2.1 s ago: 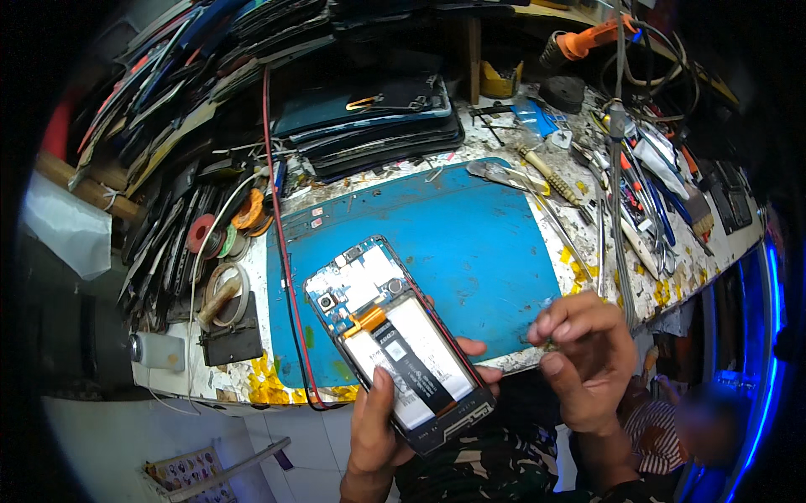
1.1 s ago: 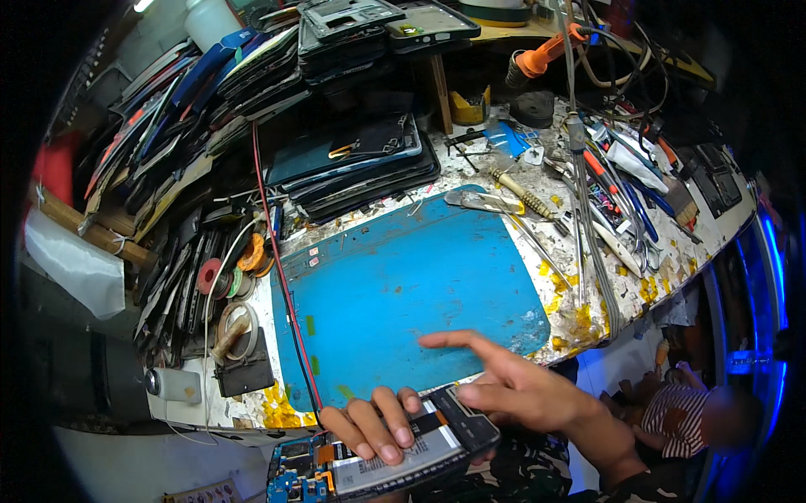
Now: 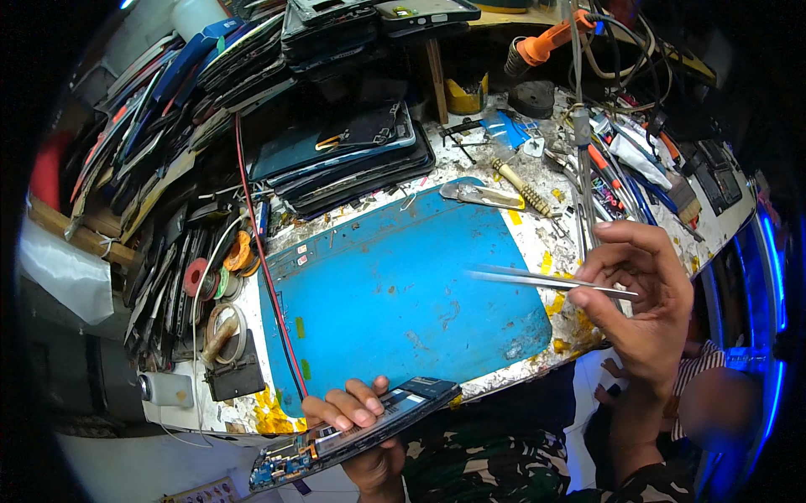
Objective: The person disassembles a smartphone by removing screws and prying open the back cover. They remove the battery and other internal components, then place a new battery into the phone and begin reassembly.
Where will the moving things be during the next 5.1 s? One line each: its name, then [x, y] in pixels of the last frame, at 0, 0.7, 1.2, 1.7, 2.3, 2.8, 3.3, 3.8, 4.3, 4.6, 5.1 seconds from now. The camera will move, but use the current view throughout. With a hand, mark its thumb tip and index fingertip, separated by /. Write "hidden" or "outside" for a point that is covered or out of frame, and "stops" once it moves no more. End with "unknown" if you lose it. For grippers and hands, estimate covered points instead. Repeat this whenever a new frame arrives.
opened smartphone chassis with battery and blue circuit board: [355, 435] [357, 433] [361, 434] [363, 436] [362, 439] [368, 442] [365, 446] [365, 441] [370, 443] [371, 445] [378, 444]
metal tweezers: [552, 282] [546, 340] [547, 362] [554, 384] [562, 405] [500, 444] [525, 449] [558, 405] [547, 417] [554, 416] [500, 454]
small black plastic speaker cover: [431, 389] [429, 393] [428, 395] [427, 394] [428, 394] [429, 392] [425, 393] [428, 399] [432, 402] [434, 405] [429, 399]
left hand: [383, 443]/[338, 422] [372, 458]/[317, 407] [377, 470]/[313, 415] [380, 471]/[314, 416] [387, 467]/[312, 412] [397, 469]/[327, 426] [397, 472]/[310, 412] [382, 478]/[296, 397] [385, 489]/[302, 394] [402, 491]/[306, 406] [405, 494]/[319, 430]
right hand: [573, 291]/[595, 229] [530, 357]/[537, 329] [481, 409]/[494, 363] [476, 414]/[501, 380] [467, 424]/[494, 398] [455, 428]/[501, 429] [452, 428]/[494, 422] [494, 418]/[521, 401] [482, 436]/[502, 410] [490, 445]/[507, 431] [469, 454]/[486, 456]

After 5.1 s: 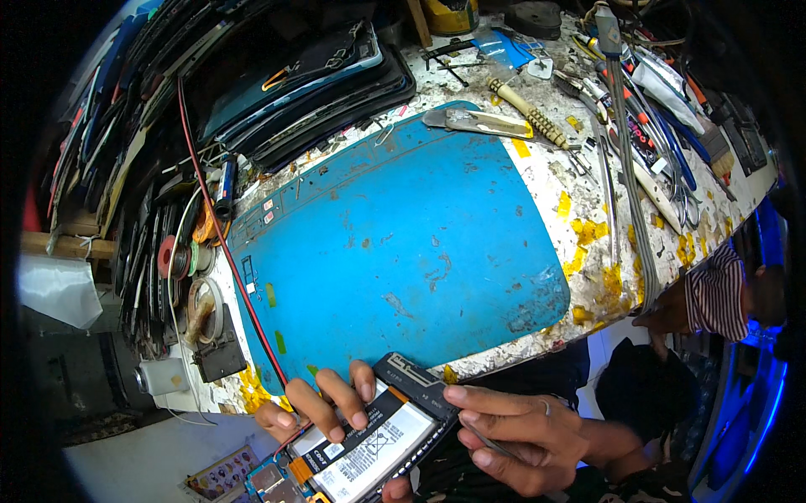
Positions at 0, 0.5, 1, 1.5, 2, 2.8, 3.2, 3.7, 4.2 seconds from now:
opened smartphone chassis with battery and blue circuit board: [355, 440] [355, 442] [347, 439] [306, 425] [356, 362] [331, 405] [315, 417] [316, 459] [315, 453]
metal tweezers: [501, 450] [503, 452] [529, 449] [508, 413] [539, 406] [589, 393] [586, 408] [574, 425] [572, 434]
small black plastic speaker cover: [417, 384] [417, 384] [414, 386] [408, 421] [452, 431] hidden hidden hidden hidden
left hand: [388, 497]/[288, 425] [380, 492]/[292, 428] [379, 485]/[286, 419] [266, 472]/[269, 351] [373, 427]/[356, 276] [361, 447]/[328, 392] [360, 459]/[322, 405] [374, 474]/[313, 432] [366, 471]/[310, 433]
right hand: [466, 446]/[486, 450] [456, 447]/[473, 452] [480, 451]/[508, 430] [434, 443]/[428, 405] [462, 447]/[450, 461] [527, 445]/[525, 418] [505, 441]/[522, 416] [473, 477]/[501, 443] [465, 463]/[488, 453]

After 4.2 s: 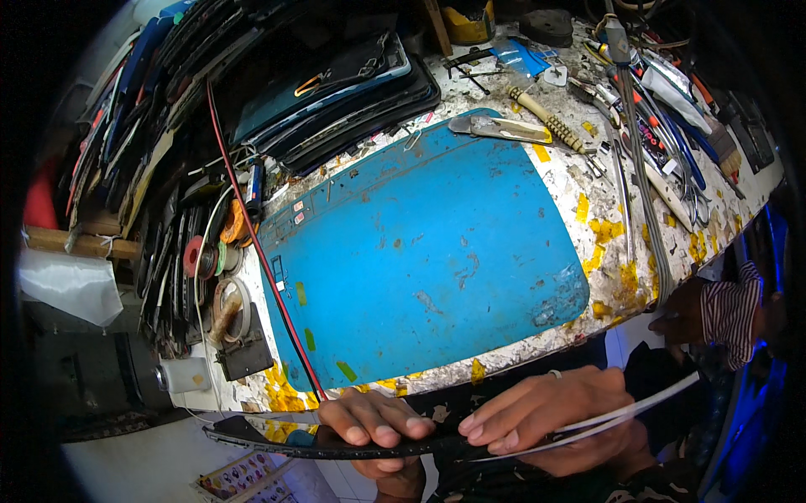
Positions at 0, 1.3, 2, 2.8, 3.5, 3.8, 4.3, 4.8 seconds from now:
opened smartphone chassis with battery and blue circuit board: [346, 444] [326, 381] [325, 343] [346, 343] [353, 352] [358, 349] [362, 344] [373, 346]
metal tweezers: [592, 426] [582, 418] [628, 327] [362, 136] [550, 168] stops
small black plastic speaker cover: hidden [526, 409] [528, 276] [280, 98] stops
left hand: [395, 463]/[341, 425] [346, 386]/[314, 353] [322, 345]/[301, 304] [339, 365]/[359, 290] [323, 359]/[375, 285] [324, 355]/[384, 275] [339, 339]/[407, 285] [350, 336]/[408, 281]
right hand: [492, 452]/[515, 440] [487, 395]/[508, 365] [538, 314]/[575, 297] [308, 119]/[291, 105] [587, 122]/[551, 90] [504, 394]/[465, 391] [520, 390]/[476, 375] [518, 392]/[485, 381]

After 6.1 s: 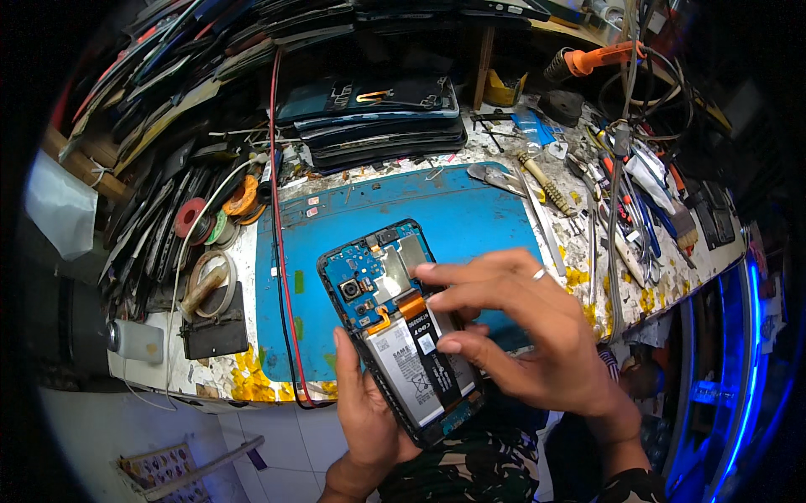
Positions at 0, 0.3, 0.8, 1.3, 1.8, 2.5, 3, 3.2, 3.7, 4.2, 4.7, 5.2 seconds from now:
opened smartphone chassis with battery and blue circuit board: [403, 334] [390, 326] [331, 303] [338, 363] [344, 364] [331, 372] [320, 376] [325, 371] [434, 260] [582, 202] [424, 290] [462, 298]
silver-backed display panel with flex cable: hidden hidden hidden hidden hidden hidden hidden hidden [311, 363] [302, 356] [316, 347] [370, 343]
left hand: [327, 336]/[410, 292] [298, 333]/[411, 283] [270, 355]/[343, 248] [342, 450]/[311, 278] [341, 436]/[290, 300] [253, 452]/[271, 309] [209, 417]/[239, 303] [234, 436]/[240, 311] [296, 419]/[261, 298] [281, 420]/[266, 288] [208, 335]/[282, 246] [254, 298]/[363, 239]
right hand: [445, 354]/[440, 310] [454, 386]/[452, 310] [398, 426]/[418, 271] [424, 424]/[411, 293] [429, 424]/[414, 297] [426, 418]/[415, 304] [419, 417]/[412, 305] [428, 421]/[425, 307] [467, 396]/[495, 246] [542, 333]/[587, 213] [475, 349]/[482, 259] [503, 395]/[478, 432]

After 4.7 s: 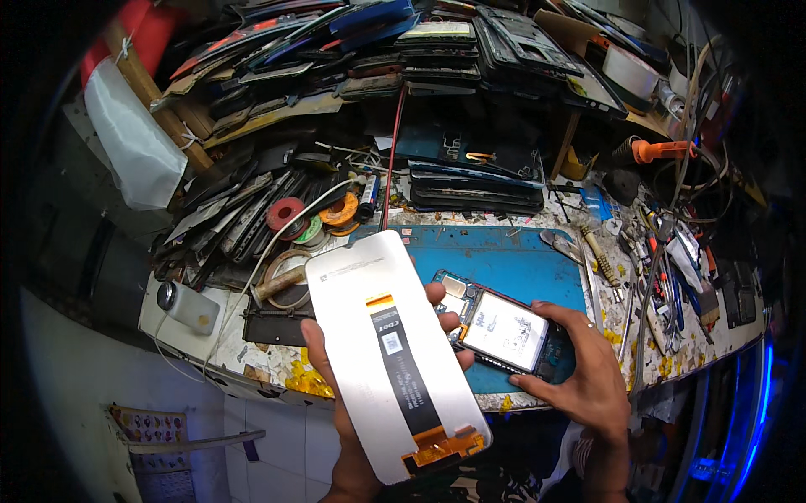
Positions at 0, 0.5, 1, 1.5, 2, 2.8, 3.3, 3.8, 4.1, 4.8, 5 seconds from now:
silver-backed display panel with flex cable: [394, 356] [445, 360] [448, 368] [446, 365] [451, 365] [415, 355] [379, 427] [377, 423] [375, 427] [450, 357] [461, 362]
left hand: [290, 323]/[387, 264] [352, 302]/[458, 275] [357, 306]/[461, 278] [349, 302]/[462, 271] [353, 311]/[462, 278] [331, 408]/[396, 279] [383, 492]/[344, 311] [367, 487]/[348, 302] [340, 498]/[337, 305] [350, 349]/[423, 282] [469, 348]/[456, 294]
right hand: [519, 384]/[542, 310] [548, 413]/[532, 434] [526, 429]/[512, 421] [519, 435]/[503, 436] [535, 432]/[527, 402] [514, 459]/[535, 420] [556, 398]/[568, 353] [561, 391]/[564, 331] [552, 398]/[555, 338] [557, 433]/[537, 350] [527, 414]/[543, 343]

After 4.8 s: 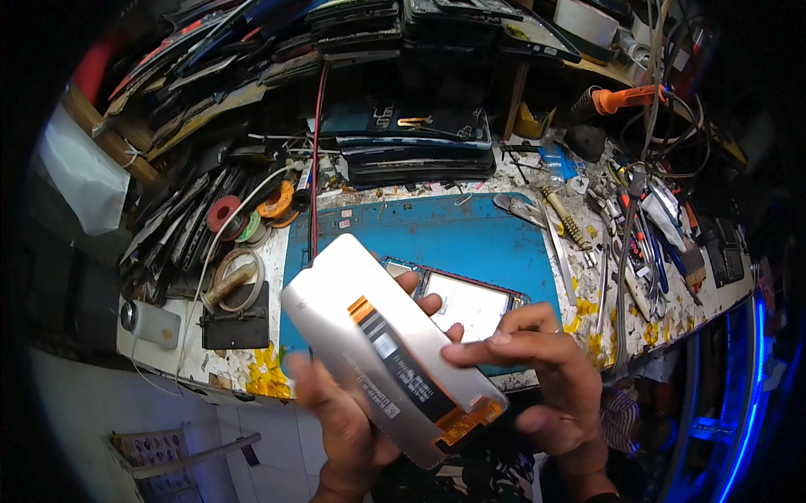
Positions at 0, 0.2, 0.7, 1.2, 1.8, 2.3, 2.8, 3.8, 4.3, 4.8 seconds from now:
silver-backed display panel with flex cable: [390, 350] [406, 353] [410, 352] [420, 362] [419, 361] [413, 356] [369, 375] [447, 338] [408, 317] [413, 275]
left hand: [274, 353]/[357, 267] [407, 339]/[398, 277] [417, 347]/[401, 278] [412, 344]/[419, 281] [413, 347]/[414, 281] [411, 351]/[406, 278] [347, 375]/[326, 308] [371, 349]/[379, 310] [351, 338]/[369, 300] [395, 312]/[359, 262]
right hand: [516, 437]/[487, 337] [489, 406]/[497, 326] [489, 398]/[480, 322] [503, 410]/[475, 415] [510, 406]/[479, 409] [506, 408]/[474, 418] [464, 457]/[448, 441] [530, 324]/[504, 320] [475, 399]/[455, 377] [451, 357]/[474, 224]

